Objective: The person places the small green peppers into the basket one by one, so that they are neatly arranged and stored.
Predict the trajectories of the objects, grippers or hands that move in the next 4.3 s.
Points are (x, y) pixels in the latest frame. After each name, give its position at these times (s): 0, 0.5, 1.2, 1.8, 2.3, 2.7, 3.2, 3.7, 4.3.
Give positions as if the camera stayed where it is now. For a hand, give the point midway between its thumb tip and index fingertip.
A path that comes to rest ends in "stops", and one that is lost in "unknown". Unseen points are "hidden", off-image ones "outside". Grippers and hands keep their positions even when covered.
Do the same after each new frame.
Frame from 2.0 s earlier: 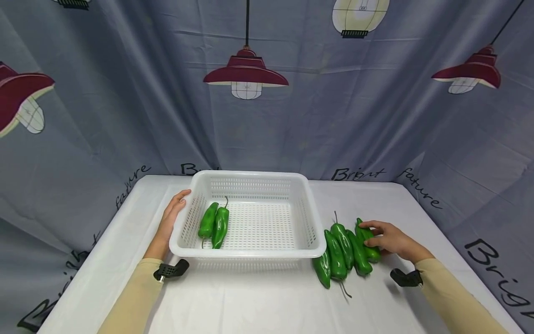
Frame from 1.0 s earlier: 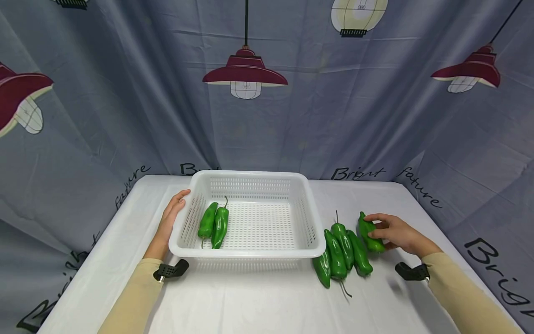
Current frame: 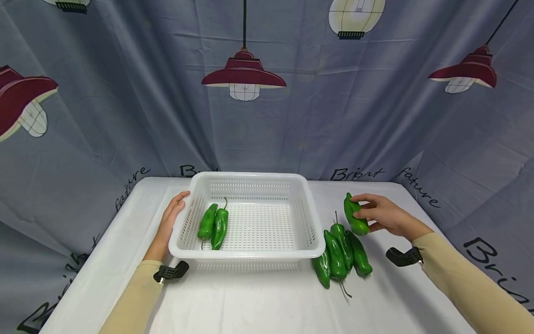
short bright green pepper: (355, 215) (342, 207) (301, 200) (275, 205) (262, 205) (257, 206) (248, 210) (244, 212) (236, 214)
right hand: (358, 207) (343, 198) (303, 193) (275, 199) (262, 200) (257, 202) (249, 205) (245, 207) (237, 211)

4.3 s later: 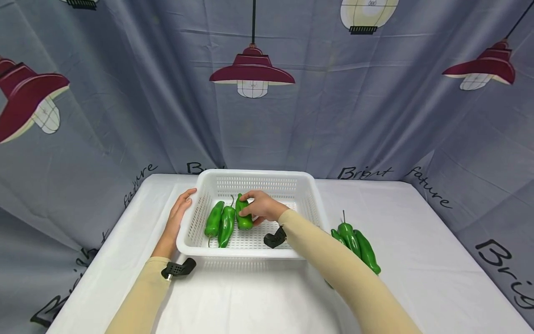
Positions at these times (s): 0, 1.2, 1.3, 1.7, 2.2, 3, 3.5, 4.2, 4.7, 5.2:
right hand: (244, 209) (246, 212) (246, 211) (254, 198) (300, 181) (371, 206) (380, 227) (376, 236) (372, 240) (370, 241)

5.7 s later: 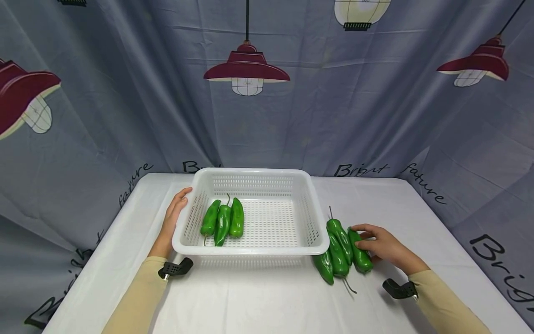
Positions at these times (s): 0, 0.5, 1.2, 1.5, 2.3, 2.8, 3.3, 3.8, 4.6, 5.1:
stemless dark green pepper: (359, 250) (359, 250) (361, 249) (362, 236) (332, 198) (300, 196) (274, 197) (260, 202) (257, 210) (255, 213)
right hand: (359, 238) (361, 237) (363, 236) (364, 224) (335, 184) (303, 182) (277, 184) (263, 190) (259, 199) (256, 203)

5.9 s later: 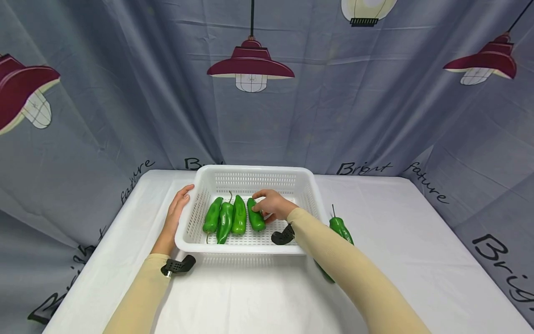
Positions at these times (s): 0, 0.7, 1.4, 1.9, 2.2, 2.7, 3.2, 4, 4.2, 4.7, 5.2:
long green pepper with stem: (341, 229) (341, 229) (341, 229) (341, 229) (341, 229) (341, 229) (341, 229) (341, 229) (341, 229) (341, 229) (352, 242)
right hand: (256, 205) (257, 206) (259, 202) (258, 203) (262, 196) (300, 179) (339, 190) (361, 215) (361, 221) (355, 229) (350, 230)

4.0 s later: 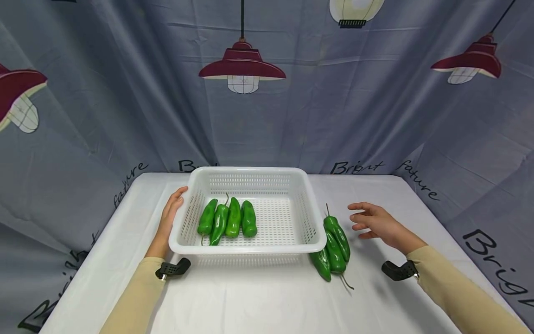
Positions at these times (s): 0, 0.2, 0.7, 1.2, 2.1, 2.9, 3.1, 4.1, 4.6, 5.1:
long green pepper with stem: (339, 237) (339, 237) (339, 237) (337, 236) (336, 234) (336, 233) (336, 233) (342, 218) (342, 194) (321, 187)
right hand: (355, 213) (355, 219) (349, 227) (344, 229) (335, 229) (333, 229) (333, 229) (342, 213) (343, 186) (320, 181)

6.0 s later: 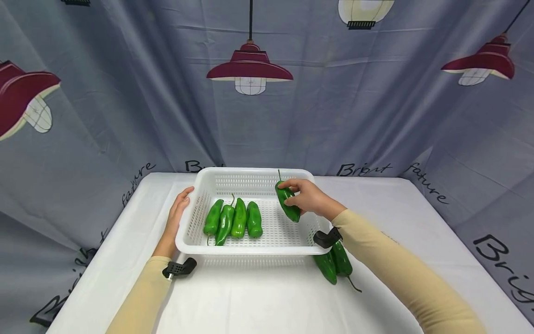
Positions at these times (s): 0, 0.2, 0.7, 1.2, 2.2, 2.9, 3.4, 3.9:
long green pepper with stem: (288, 201) (284, 204) (278, 205) (277, 205) (268, 220) stops
right hand: (287, 195) (282, 198) (277, 199) (276, 199) (271, 210) (268, 210) (271, 206) (278, 203)

